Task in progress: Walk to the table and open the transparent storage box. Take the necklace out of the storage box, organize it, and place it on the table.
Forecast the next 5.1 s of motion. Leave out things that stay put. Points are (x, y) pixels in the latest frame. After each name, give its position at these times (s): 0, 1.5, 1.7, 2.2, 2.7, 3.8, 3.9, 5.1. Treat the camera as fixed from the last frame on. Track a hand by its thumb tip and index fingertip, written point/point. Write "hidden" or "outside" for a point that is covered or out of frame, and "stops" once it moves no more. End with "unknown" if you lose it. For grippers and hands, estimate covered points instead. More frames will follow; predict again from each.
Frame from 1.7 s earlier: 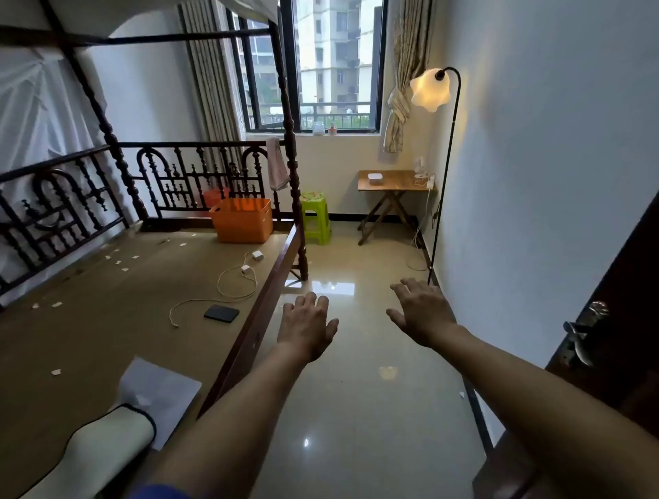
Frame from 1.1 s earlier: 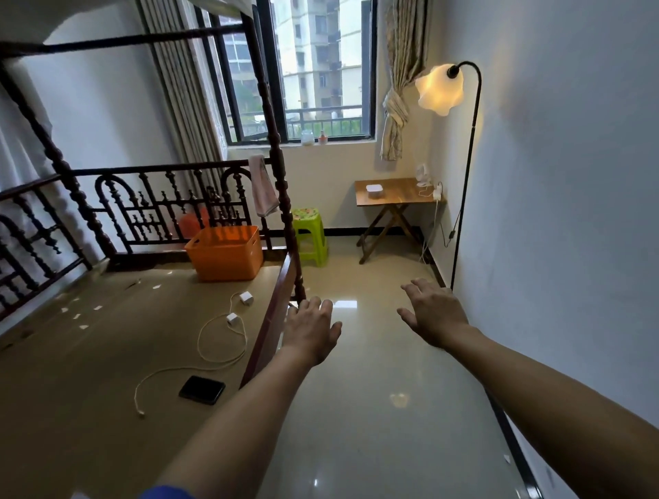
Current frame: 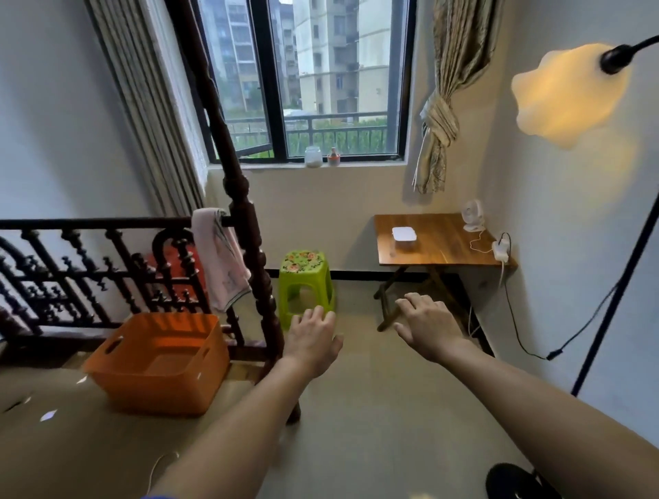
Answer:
clear storage box with white lid: (404, 238) (404, 238) (404, 238) (404, 238) (404, 238) (389, 229) (389, 228) (395, 232)
left hand: (343, 333)/(332, 319) (357, 193)/(357, 193) (369, 195)/(370, 195) (389, 203)/(393, 204) (399, 227)/(406, 228) (383, 225)/(394, 226) stops
right hand: (395, 324)/(398, 301) (379, 202)/(386, 199) (389, 208)/(396, 207) (403, 218)/(411, 219) (406, 233)/(412, 238) (383, 234)/(397, 235) (385, 234)/(397, 234) (419, 237)/(425, 240)

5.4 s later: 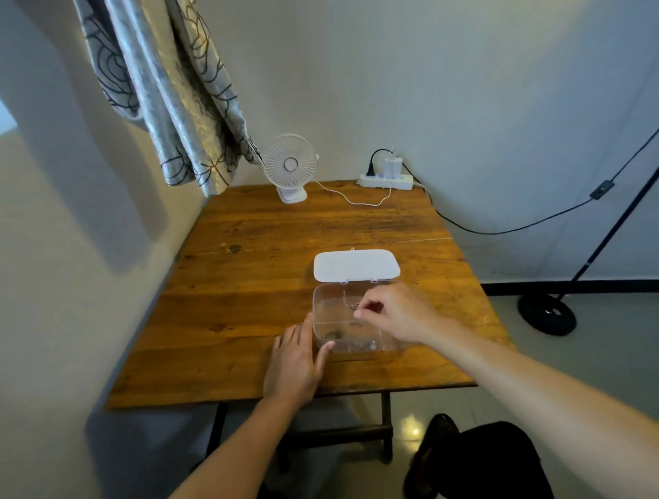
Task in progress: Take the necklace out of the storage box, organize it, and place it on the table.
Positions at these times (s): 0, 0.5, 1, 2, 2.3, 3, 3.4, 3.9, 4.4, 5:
silver necklace with white pendant: (369, 346) (365, 330) (361, 311) (265, 362) (284, 354) (267, 329) (236, 326) (233, 306) (205, 303) (163, 341)
left hand: (333, 339)/(313, 310) (331, 339)/(312, 311) (331, 338)/(314, 309) (256, 365)/(257, 356) (282, 355)/(279, 335) (251, 341)/(249, 340) (209, 354)/(206, 347) (192, 354)/(186, 340) (206, 319)/(208, 308) (146, 383)/(153, 384)
right hand: (354, 313)/(358, 315) (356, 350)/(356, 343) (355, 307)/(353, 305) (274, 355)/(276, 353) (290, 344)/(283, 329) (284, 320)/(287, 319) (258, 297)/(258, 292) (214, 280)/(214, 275) (219, 260)/(220, 258) (181, 298)/(185, 294)

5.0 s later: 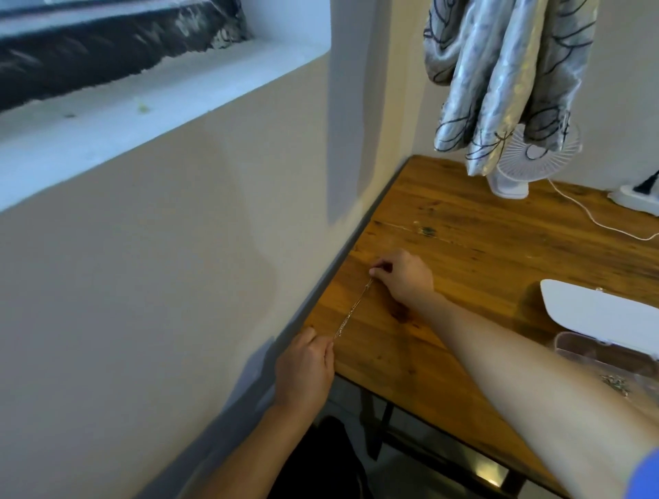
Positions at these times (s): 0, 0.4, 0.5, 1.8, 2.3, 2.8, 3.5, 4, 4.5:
thin gold necklace with small pendant: hidden hidden hidden (619, 393) (448, 387) (453, 389) (504, 389) (565, 375) (487, 334)
left hand: (329, 344)/(334, 347) (391, 350)/(386, 337) (441, 362)/(435, 345) (466, 391)/(461, 365) (406, 394)/(409, 385) (428, 411)/(433, 391) (485, 394)/(481, 388) (545, 389)/(548, 392) (432, 373)/(440, 363)
right hand: (370, 268)/(373, 265) (457, 262)/(458, 256) (513, 276)/(509, 282) (596, 365)/(601, 353) (470, 386)/(466, 363) (473, 380)/(481, 378) (532, 374)/(527, 369) (606, 363)/(595, 358) (551, 287)/(544, 280)

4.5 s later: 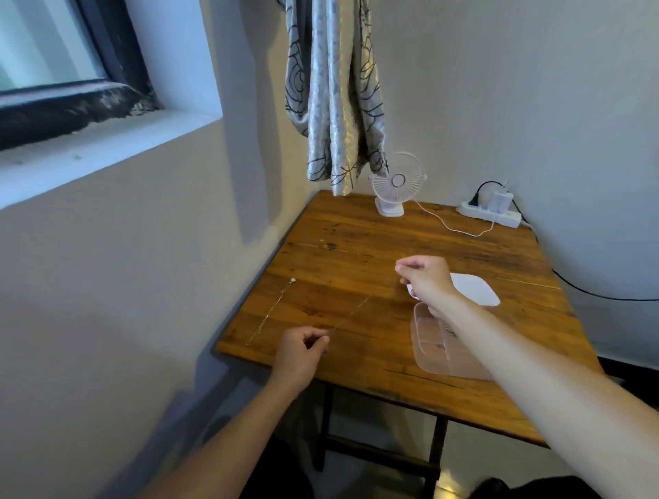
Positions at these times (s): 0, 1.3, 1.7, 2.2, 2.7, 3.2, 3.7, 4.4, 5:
thin gold necklace with small pendant: (361, 303) (298, 302) stops
long silver necklace with round pendant: (459, 333) (459, 333) (461, 331) (459, 336) (456, 321) (346, 361) (339, 364) (410, 332) (383, 293)
left hand: (326, 339)/(332, 331) (353, 344)/(350, 333) (382, 358)/(374, 348) (381, 357)/(374, 349) (382, 358)/(377, 346) (309, 374)/(312, 365) (308, 372)/(313, 355) (402, 351)/(400, 339) (336, 335)/(345, 327)
right hand: (398, 265)/(395, 261) (406, 262)/(403, 264) (453, 334)/(448, 325) (453, 347)/(449, 341) (446, 305)/(441, 299) (362, 335)/(357, 332) (336, 362)/(337, 359) (426, 312)/(421, 310) (429, 250)/(425, 246)

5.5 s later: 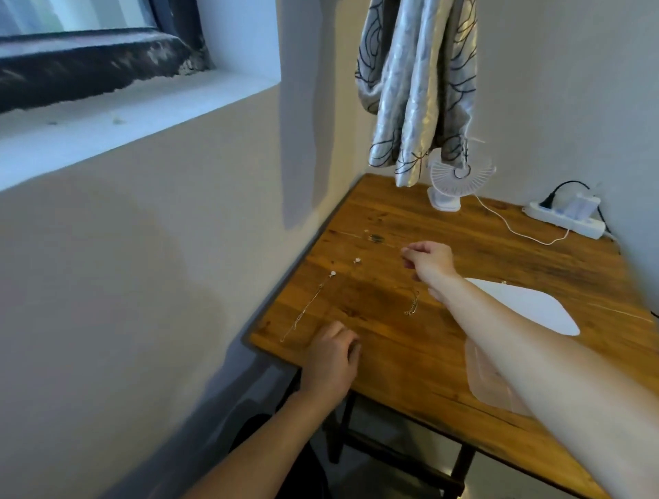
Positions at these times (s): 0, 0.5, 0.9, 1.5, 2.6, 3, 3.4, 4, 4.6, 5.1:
long silver necklace with round pendant: (414, 298) (399, 294) (344, 303) (354, 312) stops
short silver chain necklace: hidden hidden hidden hidden (561, 370) (567, 368) (579, 340) (422, 382) (425, 384) (486, 406)
left hand: (361, 340)/(364, 335) (395, 342)/(393, 320) (335, 372)/(329, 359) (345, 396)/(345, 379) (499, 392)/(506, 366) (500, 383)/(508, 361) (477, 371)/(482, 340) (375, 382)/(381, 363) (379, 379)/(386, 365) (457, 395)/(457, 393)
right hand: (404, 249)/(402, 247) (411, 249)/(410, 247) (367, 259)/(366, 259) (395, 258)/(400, 261) (550, 372)/(556, 374) (578, 375)/(554, 355) (584, 336)/(575, 322) (439, 364)/(428, 360) (441, 376)/(437, 379) (518, 412)/(513, 414)

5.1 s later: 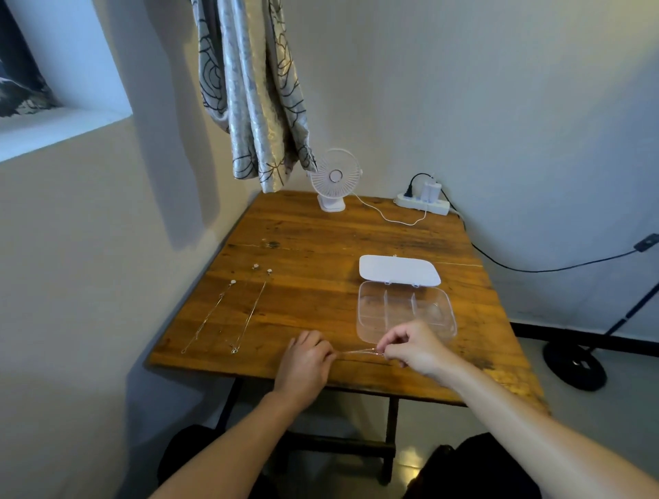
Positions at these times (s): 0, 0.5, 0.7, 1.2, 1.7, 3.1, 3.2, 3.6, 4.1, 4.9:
short silver chain necklace: (357, 352) (329, 307) (302, 301) (276, 312) stops
gold necklace with red pendant: hidden hidden hidden hidden hidden (435, 332) (426, 328) (325, 356) (321, 360) (388, 358)
left hand: (337, 351)/(339, 350) (301, 336)/(306, 327) (275, 342)/(278, 331) (264, 355)/(270, 352) (267, 361)/(270, 353) (389, 347)/(377, 311) (386, 345)/(378, 308) (291, 372)/(298, 356) (289, 374)/(291, 350) (359, 362)/(361, 357)
right hand: (381, 349)/(376, 351) (359, 283)/(351, 279) (330, 264)/(325, 264) (291, 275)/(286, 275) (302, 261)/(301, 258) (432, 331)/(428, 328) (422, 321)/(421, 316) (317, 344)/(316, 343) (321, 367)/(322, 356) (417, 355)/(416, 349)

